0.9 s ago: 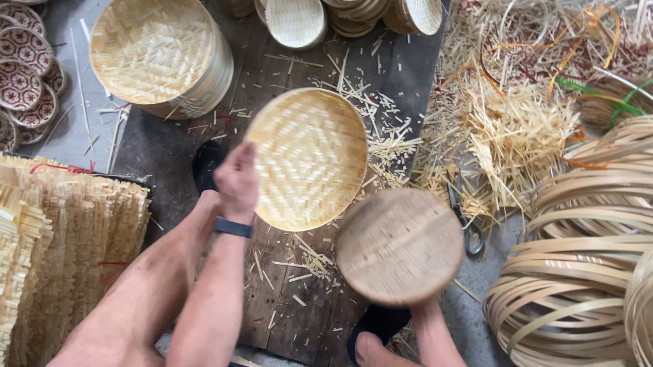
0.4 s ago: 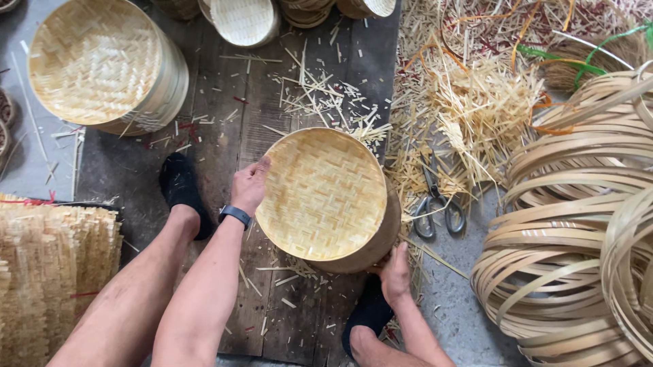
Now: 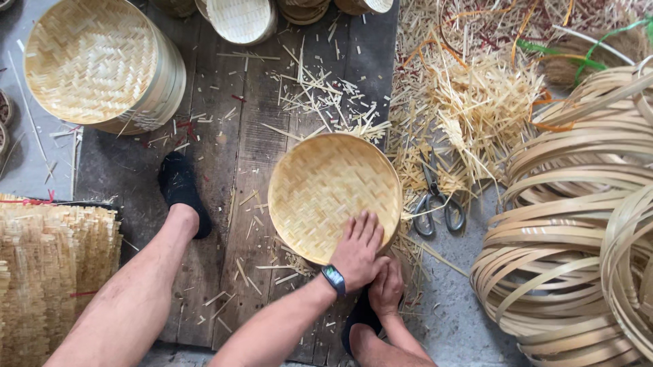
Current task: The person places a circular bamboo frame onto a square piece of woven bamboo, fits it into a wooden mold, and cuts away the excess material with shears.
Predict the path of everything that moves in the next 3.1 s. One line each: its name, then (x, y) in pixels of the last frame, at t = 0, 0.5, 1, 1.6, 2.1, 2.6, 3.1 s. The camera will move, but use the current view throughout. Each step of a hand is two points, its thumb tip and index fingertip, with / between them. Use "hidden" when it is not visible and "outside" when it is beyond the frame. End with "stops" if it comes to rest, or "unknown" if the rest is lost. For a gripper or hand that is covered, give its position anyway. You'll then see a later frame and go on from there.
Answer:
round woven bamboo tray: (335, 199) (231, 101) (58, 69) (48, 72) stops
round wooden mold: (324, 227) (293, 227) stops
left hand: (385, 259)/(377, 223) (219, 180)/(225, 166) (123, 123)/(127, 110) (115, 144)/(77, 109) outside outside outside
right hand: (383, 263)/(380, 255) (381, 264)/(382, 258) (379, 263)/(378, 259) (389, 251)/(381, 254) (338, 266)/(334, 267) (340, 258)/(336, 257) (343, 258)/(338, 256)

